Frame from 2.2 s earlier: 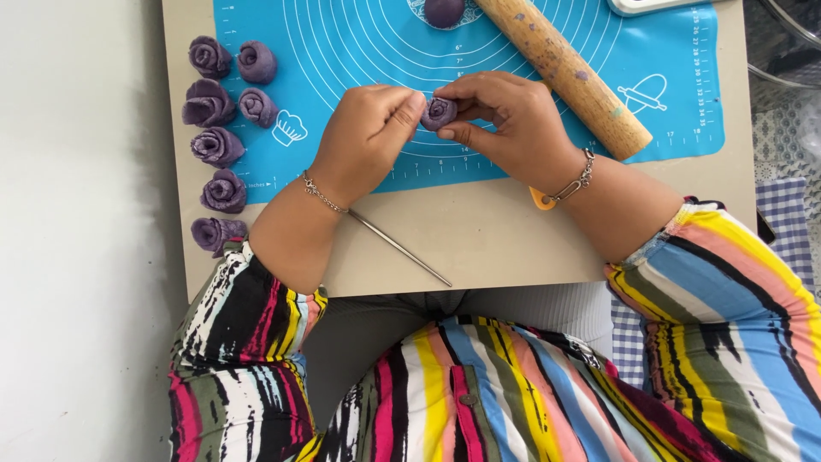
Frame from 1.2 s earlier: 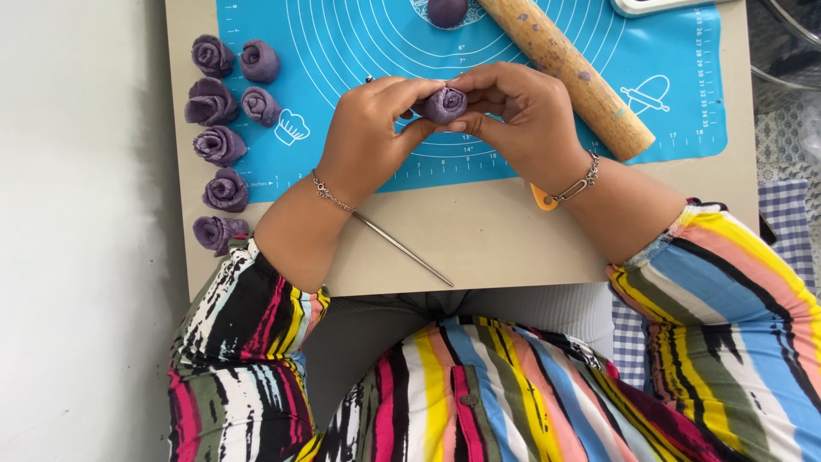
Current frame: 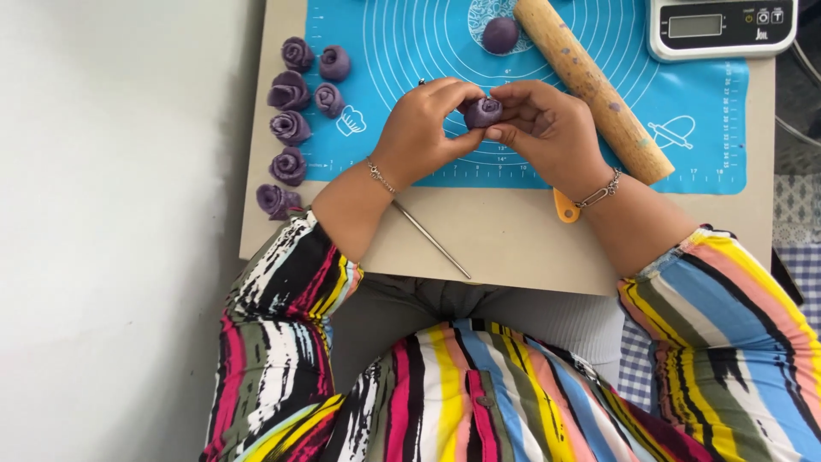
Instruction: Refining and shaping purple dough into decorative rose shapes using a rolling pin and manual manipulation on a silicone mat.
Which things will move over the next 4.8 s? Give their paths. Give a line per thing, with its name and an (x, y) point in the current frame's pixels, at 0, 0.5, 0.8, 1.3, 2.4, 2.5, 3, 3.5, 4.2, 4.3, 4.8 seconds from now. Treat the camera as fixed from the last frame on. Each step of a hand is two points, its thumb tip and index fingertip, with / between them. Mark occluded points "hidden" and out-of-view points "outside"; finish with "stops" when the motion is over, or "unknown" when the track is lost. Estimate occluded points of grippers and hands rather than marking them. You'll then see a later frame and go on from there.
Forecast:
purple dough rose: (484, 112) (332, 126) (337, 137) (326, 132) stops
thin metal stick: (428, 237) (428, 237) (428, 237) (428, 237) (428, 237) (428, 237) (424, 228) (465, 146) (517, 117) (523, 125) (527, 106)
left hand: (487, 129)/(484, 103) (348, 140)/(324, 115) (345, 153)/(329, 132) (329, 147)/(312, 144) (346, 164)/(325, 166) (404, 193)/(382, 190) (429, 221)/(422, 220) (462, 140)/(466, 141) (502, 107)/(511, 98) (482, 86)/(496, 75) (503, 44)/(500, 10)
right hand: (487, 136)/(495, 97) (478, 131)/(478, 114) (458, 157)/(454, 144) (441, 185)/(437, 170) (439, 195)/(434, 170) (452, 174)/(446, 151) (496, 128)/(499, 108) (491, 143)/(484, 142) (520, 111)/(535, 117) (507, 132)/(532, 116) (538, 122)/(534, 110)

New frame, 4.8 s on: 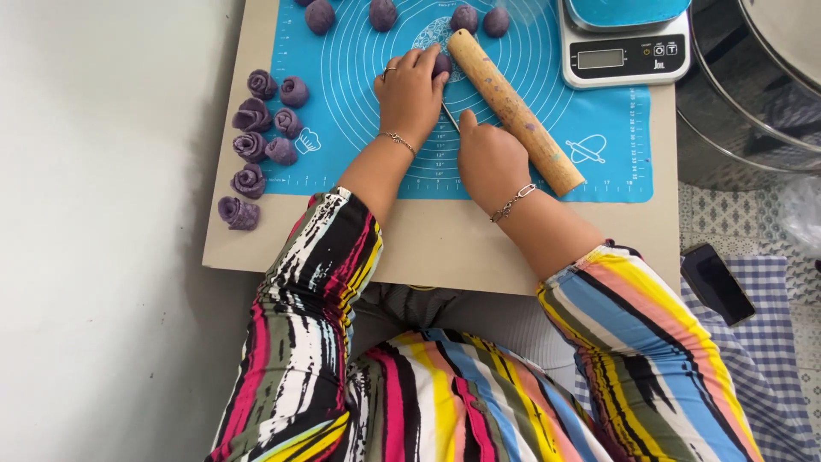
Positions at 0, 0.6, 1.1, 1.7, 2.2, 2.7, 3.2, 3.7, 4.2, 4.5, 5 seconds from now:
thin metal stick: (459, 128) (471, 102) (468, 102) (467, 102) (475, 98) (487, 106) (503, 103) stops
purple dough ball: (440, 64) (440, 65) (426, 171) (429, 168) (428, 166) (428, 168) (428, 168) (427, 167) (425, 174) (421, 185) (421, 185)
wooden rolling pin: (514, 112) (514, 112) (514, 112) (514, 112) (514, 112) (514, 112) (530, 93) (533, 97) (469, 86) (424, 124) (418, 146)
yellow plastic scraper: hidden hidden hidden hidden (496, 191) (488, 197) (520, 154) (526, 158) (544, 172) (558, 182) (558, 182)
left hand: (443, 75)/(439, 47) (442, 77)/(444, 50) (433, 184)/(441, 160) (427, 189)/(440, 155) (429, 191)/(436, 154) (432, 185)/(438, 152) (432, 183)/(438, 152) (430, 186)/(440, 153) (428, 191)/(436, 162) (404, 190)/(404, 160) (417, 191)/(404, 144)
right hand: (473, 142)/(470, 132) (495, 125)/(486, 117) (483, 135)/(485, 118) (463, 129)/(464, 122) (496, 121)/(487, 118) (469, 171)/(500, 148) (540, 162)/(548, 155) (527, 125)/(559, 98) (486, 121)/(500, 100) (451, 156)/(457, 131) (444, 170)/(448, 144)

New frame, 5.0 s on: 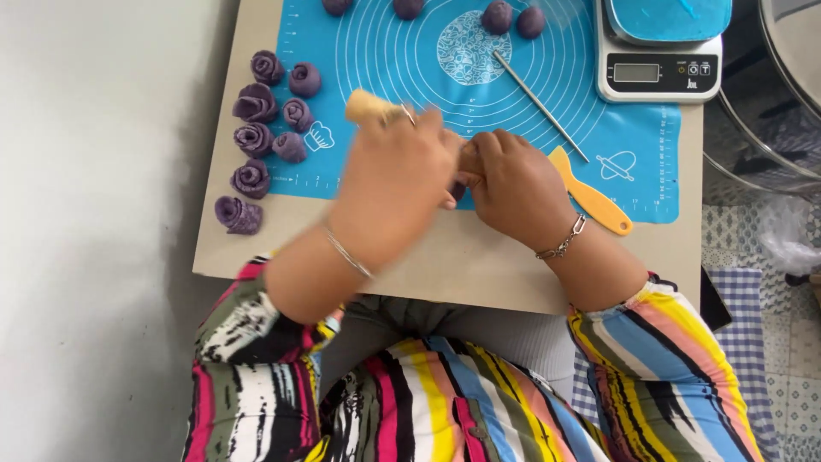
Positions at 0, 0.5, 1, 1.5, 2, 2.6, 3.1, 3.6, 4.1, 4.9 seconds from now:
wooden rolling pin: (459, 153) (439, 176) (453, 177) (454, 176) (454, 176) (449, 187) (446, 173) (445, 175) stops
left hand: (446, 199)/(438, 147) (421, 199)/(400, 174) (429, 141)/(400, 170) (429, 177)/(389, 168) (419, 190)/(381, 170) (403, 203)/(395, 175) (406, 188)/(375, 170) (409, 190)/(385, 168) (404, 195)/(394, 175) (400, 194)/(394, 169)
right hand: (472, 175)/(478, 148) (466, 174)/(466, 170) (514, 139)/(515, 102) (480, 130)/(506, 94) (475, 134)/(498, 98) (479, 152)/(490, 115) (478, 130)/(489, 93) (476, 134)/(486, 94) (474, 145)/(489, 103) (473, 143)/(488, 104)

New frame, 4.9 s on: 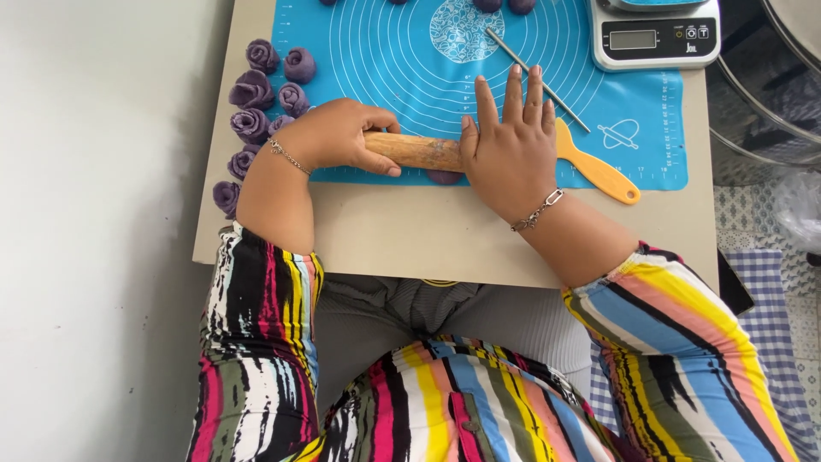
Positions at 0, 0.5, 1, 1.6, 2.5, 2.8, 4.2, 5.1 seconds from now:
left hand: (395, 176)/(388, 153) (405, 168)/(383, 157) (401, 117)/(357, 138) (402, 114)/(366, 138) (411, 103)/(399, 100) (434, 134)/(444, 98) (427, 120)/(420, 70) (427, 112)/(421, 71)
right hand: (466, 119)/(480, 79) (467, 117)/(477, 81) (470, 115)/(482, 81) (469, 113)/(483, 82) (465, 125)/(469, 96) (461, 134)/(461, 109) (453, 120)/(473, 80) (468, 108)/(492, 75)

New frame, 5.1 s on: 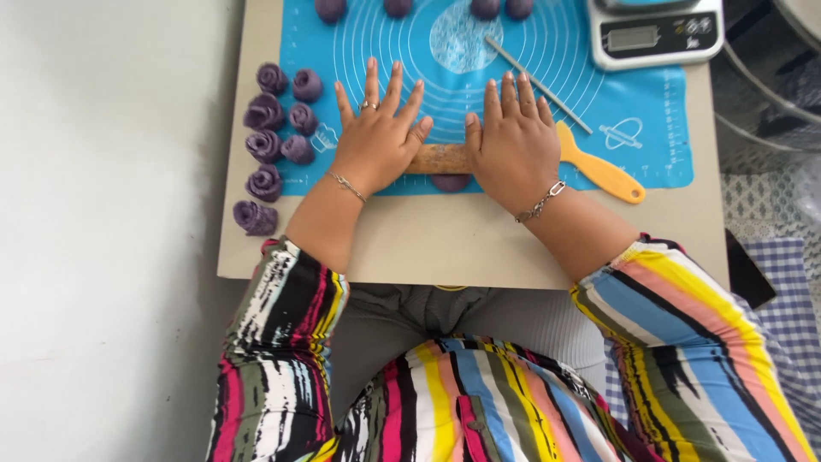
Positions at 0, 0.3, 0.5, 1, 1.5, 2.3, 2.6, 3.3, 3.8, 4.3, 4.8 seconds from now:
wooden rolling pin: (448, 159) (454, 159) (452, 167) (452, 179) (451, 139) (455, 164) (457, 187) (456, 142) (453, 140) (453, 159) (454, 198)
left hand: (430, 122)/(423, 83) (421, 124)/(403, 95) (412, 144)/(392, 113) (407, 157)/(387, 124) (412, 88)/(390, 56) (399, 138)/(392, 105) (402, 158)/(384, 126) (413, 92)/(401, 65) (412, 88)/(399, 64) (400, 128)/(393, 78) (402, 177)/(391, 133)
right hand: (468, 116)/(490, 82) (491, 109)/(511, 80) (492, 129)/(510, 94) (504, 148)/(527, 115) (507, 74)/(530, 22) (504, 130)/(528, 92) (505, 172)/(529, 134) (500, 84)/(523, 38) (494, 82)/(518, 37) (497, 123)/(515, 85) (499, 189)/(516, 150)

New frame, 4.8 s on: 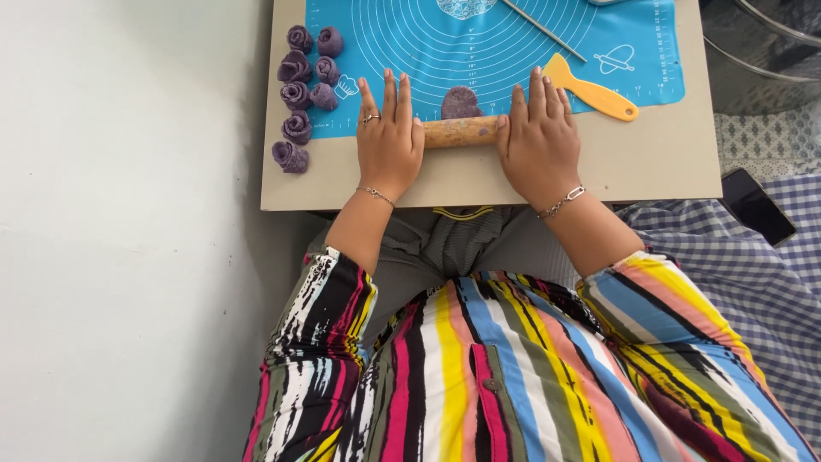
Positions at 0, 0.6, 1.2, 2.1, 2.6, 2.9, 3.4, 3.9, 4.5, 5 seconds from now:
wooden rolling pin: (462, 132) (461, 103) (462, 101) (462, 94) (457, 90) (457, 99) (460, 113) (461, 86) (456, 95) (460, 128)
left hand: (415, 118)/(404, 77) (430, 72)/(418, 49) (422, 75)/(420, 86) (428, 64)/(412, 91) (419, 55)/(406, 79) (416, 63)/(407, 95) (412, 70)/(409, 106) (416, 30)/(409, 66) (394, 75)/(401, 70) (411, 106)/(414, 112)
right hand: (500, 117)/(516, 84) (491, 61)/(500, 52) (501, 54)/(510, 78) (501, 31)/(508, 60) (502, 34)/(505, 56) (495, 46)/(504, 76) (501, 51)/(513, 88) outside/(511, 27) (496, 26)/outside (495, 91)/(507, 46)

